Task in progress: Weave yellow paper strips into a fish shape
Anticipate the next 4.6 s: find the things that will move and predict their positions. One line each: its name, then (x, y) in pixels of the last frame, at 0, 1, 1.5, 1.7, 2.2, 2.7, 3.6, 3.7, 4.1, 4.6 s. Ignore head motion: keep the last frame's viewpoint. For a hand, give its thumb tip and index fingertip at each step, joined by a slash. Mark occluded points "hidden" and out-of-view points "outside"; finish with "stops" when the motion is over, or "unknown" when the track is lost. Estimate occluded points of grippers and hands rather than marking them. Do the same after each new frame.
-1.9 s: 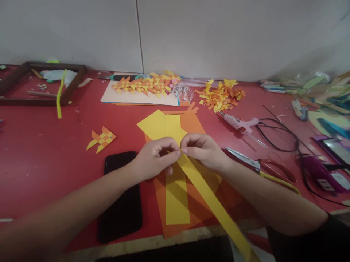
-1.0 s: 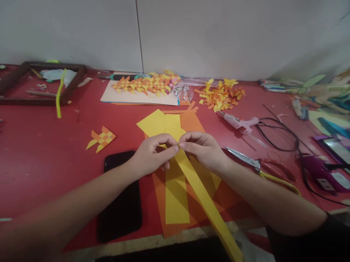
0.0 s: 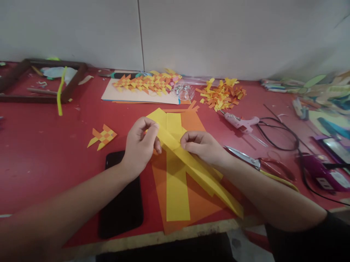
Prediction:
long yellow paper strip: (192, 163) (185, 154) (167, 138) (170, 139) (160, 126) (158, 131) (180, 135) (186, 141) (188, 153) (203, 178)
left hand: (159, 125)/(154, 131) (180, 139)/(175, 142) (157, 120)/(156, 125) (174, 129)/(166, 138) (180, 140)/(176, 144) (182, 141)/(174, 147) (192, 169)/(184, 174) (195, 184)/(183, 183) (165, 122)/(157, 126) (170, 128)/(165, 131)
right hand: (183, 147)/(183, 148) (183, 143)/(184, 144) (181, 146)/(182, 147) (182, 145)/(183, 146) (183, 146)/(184, 147) (183, 147)/(183, 149) (189, 130)/(185, 141) (187, 130)/(187, 142) (188, 153)/(205, 156) (183, 145)/(192, 150)

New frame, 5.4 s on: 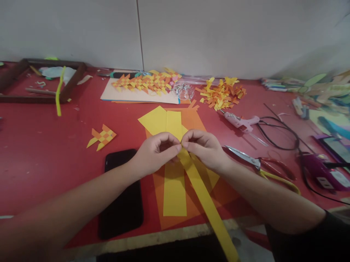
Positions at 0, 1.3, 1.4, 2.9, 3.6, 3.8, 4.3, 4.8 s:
long yellow paper strip: (205, 198) (183, 158) (174, 147) (151, 126) (202, 151) (203, 154) (201, 171) (201, 182)
left hand: (182, 146)/(178, 148) (181, 141)/(176, 153) (172, 129)/(169, 140) (144, 115)/(134, 127) (188, 155)/(179, 153) (179, 142)/(170, 131) (175, 139)/(172, 131) (176, 136)/(175, 135)
right hand: (182, 143)/(185, 145) (180, 146)/(183, 147) (180, 145)/(181, 147) (189, 142)/(192, 144) (191, 137)/(193, 145) (194, 148)/(196, 157) (185, 143)/(180, 158) (182, 150)/(180, 153)

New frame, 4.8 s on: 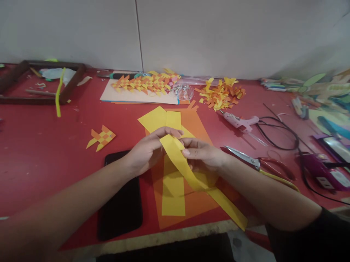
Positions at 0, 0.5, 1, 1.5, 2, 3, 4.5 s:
long yellow paper strip: (200, 182) (205, 183) (205, 190) (203, 194) (202, 193) (202, 191) (190, 186)
left hand: (174, 136)/(174, 136) (178, 138)/(173, 135) (183, 146)/(176, 147) (180, 145)/(176, 148) (180, 145)/(176, 148) (177, 140)/(173, 145) (175, 136)/(170, 143)
right hand: (181, 150)/(179, 154) (181, 144)/(178, 141) (180, 142)/(181, 142) (180, 144)/(182, 145) (180, 144)/(183, 145) (181, 141)/(187, 145) (182, 137)/(191, 143)

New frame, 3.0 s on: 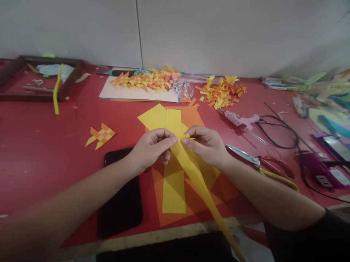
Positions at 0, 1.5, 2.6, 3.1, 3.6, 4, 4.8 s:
long yellow paper strip: (202, 189) (191, 185) (187, 181) (183, 177) (186, 175) (181, 172) (182, 172)

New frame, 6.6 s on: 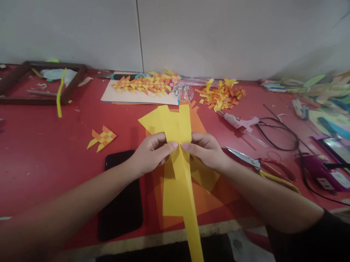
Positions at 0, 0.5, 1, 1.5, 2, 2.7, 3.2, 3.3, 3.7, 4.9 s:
long yellow paper strip: (183, 166) (181, 163) (183, 160) (183, 158) (183, 156) (182, 153) (181, 150) (181, 148) (180, 146) (179, 143)
left hand: (180, 143)/(178, 146) (183, 146)/(180, 152) (181, 144)/(179, 148) (183, 149)/(181, 155) (180, 146)/(179, 149) (183, 151)/(180, 158) (184, 148)/(176, 157) (185, 151)/(176, 160) (179, 149)/(177, 154) (180, 143)/(175, 152)

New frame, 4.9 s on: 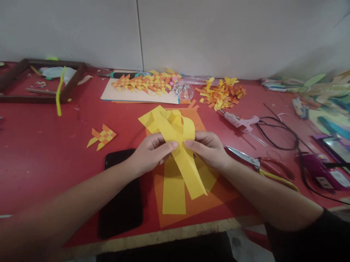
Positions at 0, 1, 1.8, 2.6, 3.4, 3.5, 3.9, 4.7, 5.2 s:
long yellow paper strip: (179, 142) (178, 140) (178, 138) (178, 136) (177, 136) (177, 135) (178, 134) (180, 131) (193, 128)
left hand: (180, 142)/(175, 151) (181, 145)/(176, 154) (184, 150)/(183, 155) (187, 152)/(181, 160) (185, 151)/(180, 158) (184, 150)/(180, 157) (183, 153)/(180, 165) (182, 147)/(184, 160) (176, 148)/(180, 188)
right hand: (184, 142)/(185, 149) (185, 145)/(180, 147) (184, 149)/(187, 156) (184, 148)/(181, 151) (184, 146)/(187, 155) (184, 146)/(187, 154) (186, 143)/(190, 154) (188, 140)/(191, 152) (195, 138)/(200, 151)

